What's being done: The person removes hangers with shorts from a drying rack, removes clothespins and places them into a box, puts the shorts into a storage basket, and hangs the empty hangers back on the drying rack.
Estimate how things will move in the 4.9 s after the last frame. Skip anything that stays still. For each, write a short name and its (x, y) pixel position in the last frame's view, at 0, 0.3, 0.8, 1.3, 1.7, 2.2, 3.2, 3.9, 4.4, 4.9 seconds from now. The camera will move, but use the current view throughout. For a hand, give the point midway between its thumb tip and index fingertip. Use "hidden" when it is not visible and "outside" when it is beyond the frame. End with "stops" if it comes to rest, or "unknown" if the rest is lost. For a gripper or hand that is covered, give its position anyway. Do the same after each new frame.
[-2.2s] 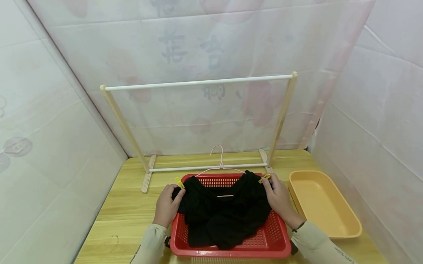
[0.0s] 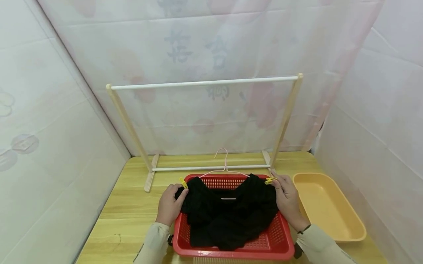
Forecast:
yellow clothespin: hidden (268, 181) (268, 180) (263, 187) (260, 185) (264, 183) (274, 190) (314, 193) (318, 197) (317, 193)

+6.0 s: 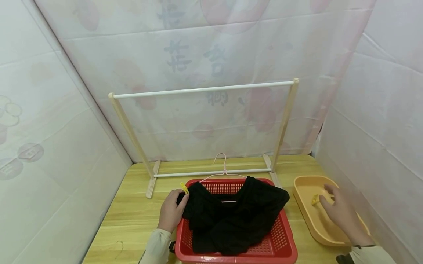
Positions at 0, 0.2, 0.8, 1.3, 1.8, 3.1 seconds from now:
right hand: (329, 191) (321, 191) (283, 193) (279, 194) (280, 194) (275, 176)

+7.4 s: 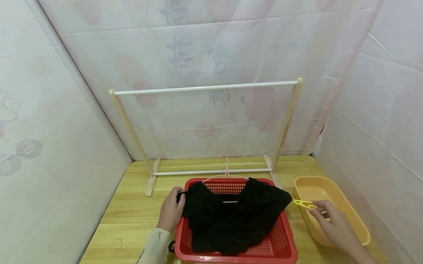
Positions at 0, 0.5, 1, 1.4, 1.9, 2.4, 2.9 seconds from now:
yellow clothespin: (303, 204) (318, 209) (323, 215) (318, 214) stops
right hand: (317, 208) (332, 212) (336, 211) (331, 210) (332, 209) (311, 200) (280, 194)

